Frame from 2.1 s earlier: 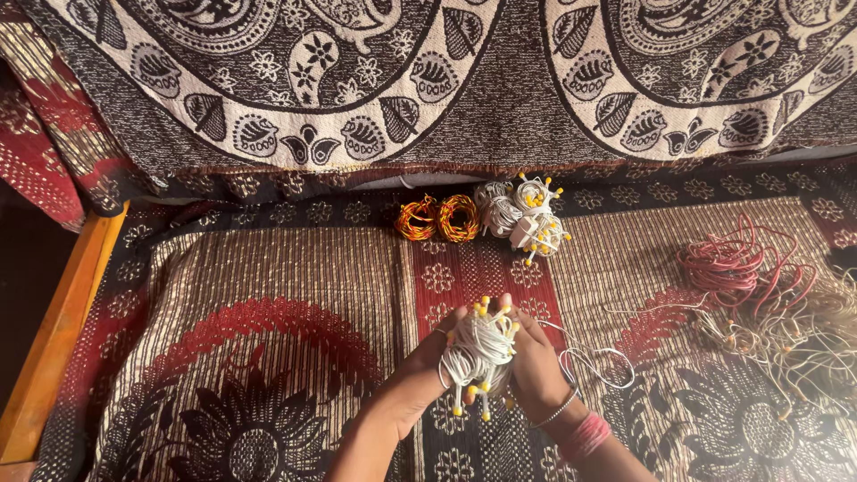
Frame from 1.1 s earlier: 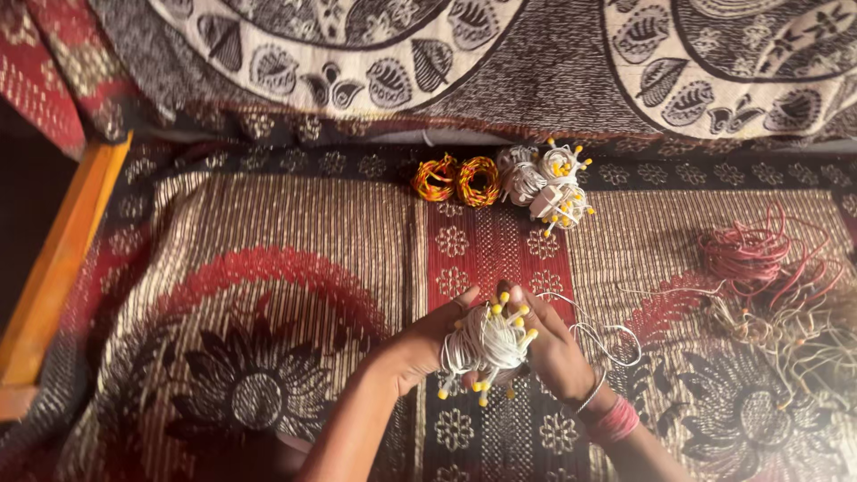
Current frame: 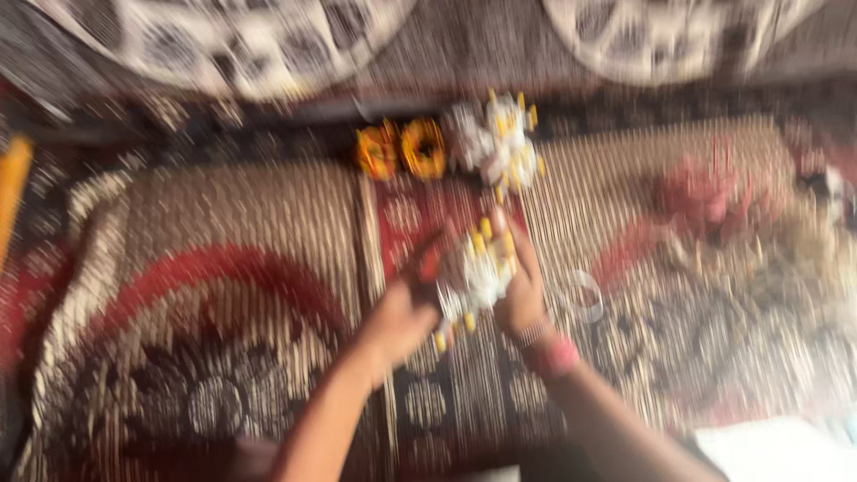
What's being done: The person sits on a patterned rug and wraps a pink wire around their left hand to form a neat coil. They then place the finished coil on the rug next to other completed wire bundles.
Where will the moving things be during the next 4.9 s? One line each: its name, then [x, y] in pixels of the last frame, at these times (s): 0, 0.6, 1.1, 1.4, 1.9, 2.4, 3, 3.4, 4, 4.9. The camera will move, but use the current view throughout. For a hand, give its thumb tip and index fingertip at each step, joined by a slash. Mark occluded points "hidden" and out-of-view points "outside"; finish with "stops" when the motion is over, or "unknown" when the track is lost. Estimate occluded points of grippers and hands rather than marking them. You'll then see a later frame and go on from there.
white string light bundle with yellow bulbs: [475, 274] [455, 272] [455, 280] [484, 271] [491, 291] [476, 264] [457, 290] [459, 309] [464, 266] [433, 286]
left hand: [454, 304]/[441, 240] [446, 290]/[415, 242] [457, 295]/[405, 214] [474, 295]/[427, 203] [473, 295]/[426, 192] [448, 273]/[432, 230] [457, 271]/[444, 250] [450, 289]/[453, 282] [435, 246]/[437, 234] [429, 281]/[413, 238]
right hand: [504, 247]/[496, 222] [489, 215]/[459, 218] [490, 231]/[472, 219] [512, 210]/[480, 208] [507, 221]/[479, 254] [516, 204]/[487, 225] [481, 248]/[477, 240] [493, 263]/[499, 259] [462, 271]/[469, 244] [478, 253]/[478, 241]

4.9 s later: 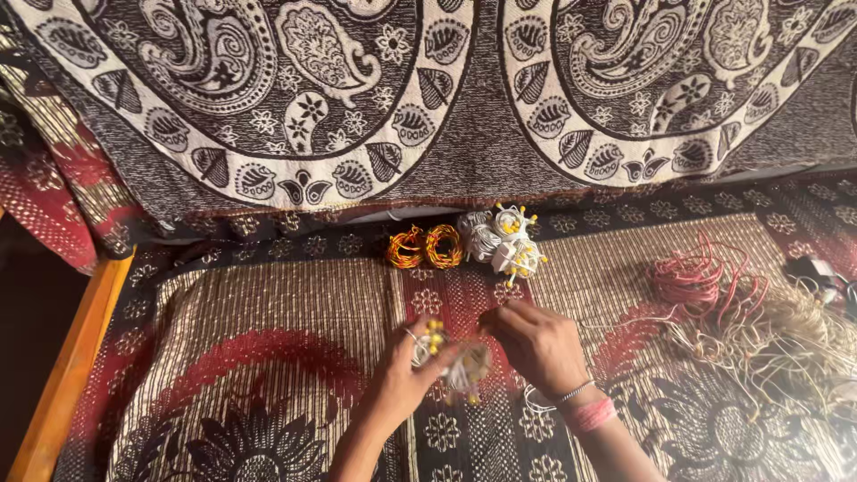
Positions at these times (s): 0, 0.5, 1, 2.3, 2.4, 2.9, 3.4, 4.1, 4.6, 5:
white string light bundle with yellow bulbs: [451, 359] [426, 311] [419, 322] [451, 354] [461, 369] [421, 292] [452, 307] [462, 309] [456, 310] [449, 308]
left hand: [449, 356]/[435, 318] [395, 307]/[397, 301] [419, 323]/[408, 295] [448, 348]/[435, 325] [455, 353]/[440, 326] [397, 299]/[413, 292] [454, 330]/[437, 307] [488, 348]/[456, 305] [477, 352]/[451, 308] [450, 334]/[439, 304]
right hand: [487, 329]/[487, 319] [436, 355]/[448, 361] [449, 343]/[459, 335] [484, 323]/[483, 318] [490, 318]/[491, 313] [461, 346]/[455, 331] [472, 320]/[476, 307] [491, 332]/[486, 319] [482, 321]/[484, 309] [474, 324]/[475, 306]

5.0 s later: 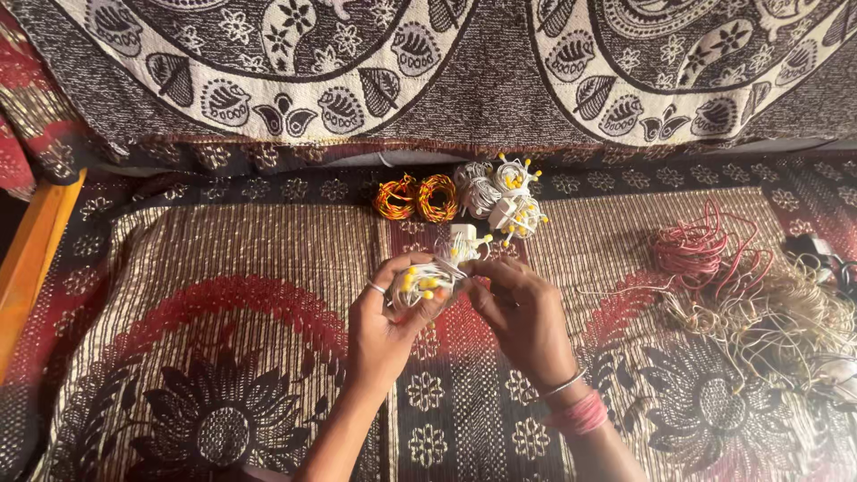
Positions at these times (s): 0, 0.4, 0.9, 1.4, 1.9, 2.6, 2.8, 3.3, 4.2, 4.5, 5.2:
left hand: [440, 297]/[429, 264] [424, 284]/[424, 263] [432, 285]/[410, 259] [432, 288]/[407, 266] [434, 291]/[407, 262] [437, 287]/[413, 263] [440, 287]/[417, 268] [431, 284]/[407, 262] [429, 288]/[408, 269] [440, 289]/[416, 271] [433, 288]/[410, 269]
right hand: [467, 288]/[469, 268] [467, 295]/[457, 286] [448, 295]/[454, 282] [451, 291]/[449, 283] [446, 291]/[448, 277] [456, 287]/[456, 284] [458, 285]/[457, 283] [446, 295]/[453, 283] [424, 321]/[444, 290] [454, 296]/[460, 282] [464, 289]/[467, 268]

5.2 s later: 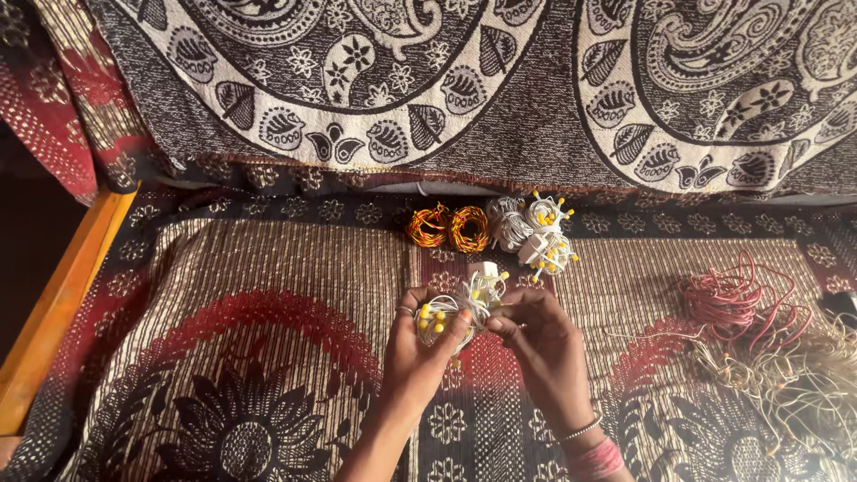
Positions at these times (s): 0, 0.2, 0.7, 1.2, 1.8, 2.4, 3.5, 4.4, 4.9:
white string light bundle with yellow bulbs: [462, 307] [459, 304] [461, 305] [463, 305] [454, 289] [456, 298] [465, 300] [467, 300] [527, 291]
left hand: [466, 318]/[442, 297] [463, 318]/[441, 298] [464, 323]/[443, 303] [459, 317]/[440, 297] [440, 304]/[425, 289] [456, 318]/[436, 298] [470, 320]/[444, 306] [454, 317]/[436, 299] [469, 316]/[449, 290]
right hand: [497, 322]/[500, 301] [494, 327]/[495, 311] [494, 328]/[491, 317] [482, 330]/[489, 316] [499, 327]/[495, 316] [496, 329]/[499, 308] [488, 326]/[493, 308] [476, 333]/[517, 274] [561, 312]/[561, 274]

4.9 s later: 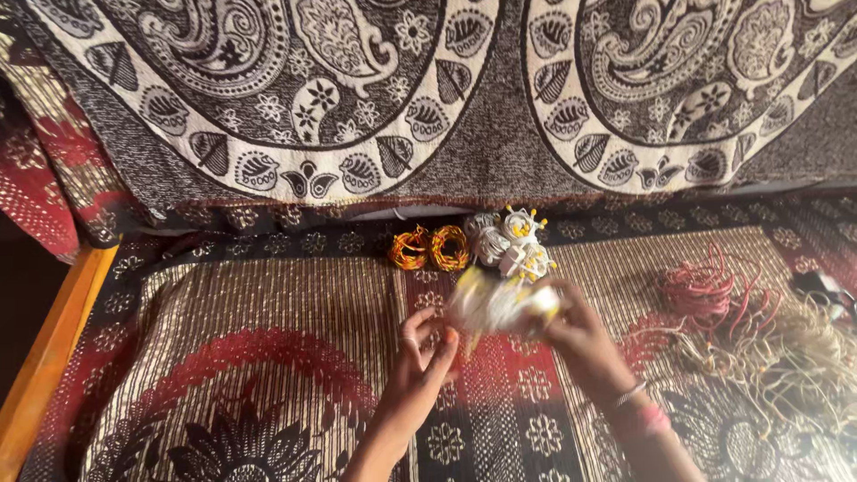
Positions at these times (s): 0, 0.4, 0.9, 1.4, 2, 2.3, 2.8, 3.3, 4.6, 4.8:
white string light bundle with yellow bulbs: [501, 305] [567, 246] stops
pink wire: [702, 292] [702, 292] [702, 292] [629, 294] [474, 336] [477, 347] [355, 303] [445, 332] [507, 353] [482, 328]
left hand: [449, 334]/[430, 311] [445, 352]/[447, 346] [438, 347]/[442, 343] [448, 357]/[441, 335] [438, 345]/[430, 322] [441, 337]/[443, 326] [282, 305]/[295, 306] [388, 322]/[397, 305] [496, 401]/[479, 346] [468, 358]/[459, 328]
right hand: [538, 322]/[536, 286] [577, 283]/[584, 268] [622, 279]/[621, 260] [617, 311]/[604, 282] [558, 381]/[566, 317] [527, 347]/[514, 316] [675, 299]/[669, 285] [489, 405]/[512, 310] [548, 316]/[539, 321] [513, 349]/[512, 329]

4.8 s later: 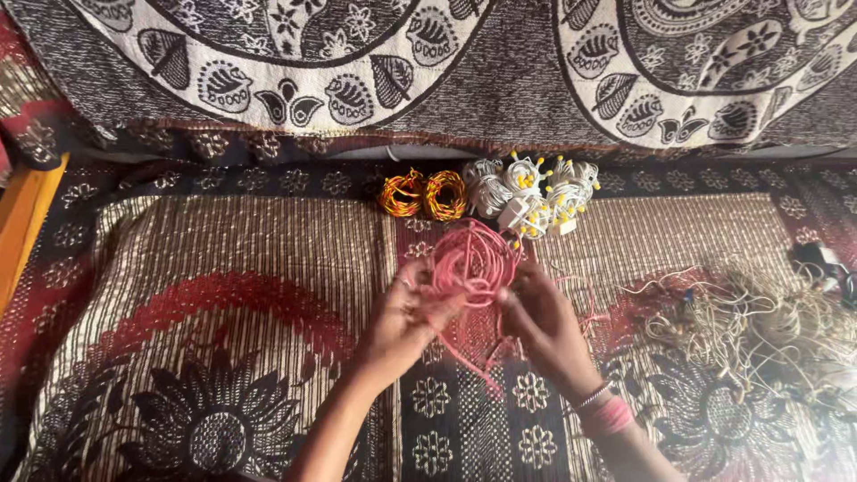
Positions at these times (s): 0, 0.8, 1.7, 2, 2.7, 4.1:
pink wire: [473, 270] [278, 220] [452, 289] [451, 292] [347, 252] [356, 257]
left hand: [454, 302]/[446, 269] [229, 245]/[242, 246] [425, 281]/[435, 294] [409, 275]/[414, 291] [299, 236]/[302, 234] [284, 231]/[297, 233]
right hand: [504, 295]/[503, 274] [669, 245]/[676, 241] [509, 280]/[499, 255] [504, 286]/[487, 266] [479, 325]/[470, 314] [670, 259]/[665, 247]

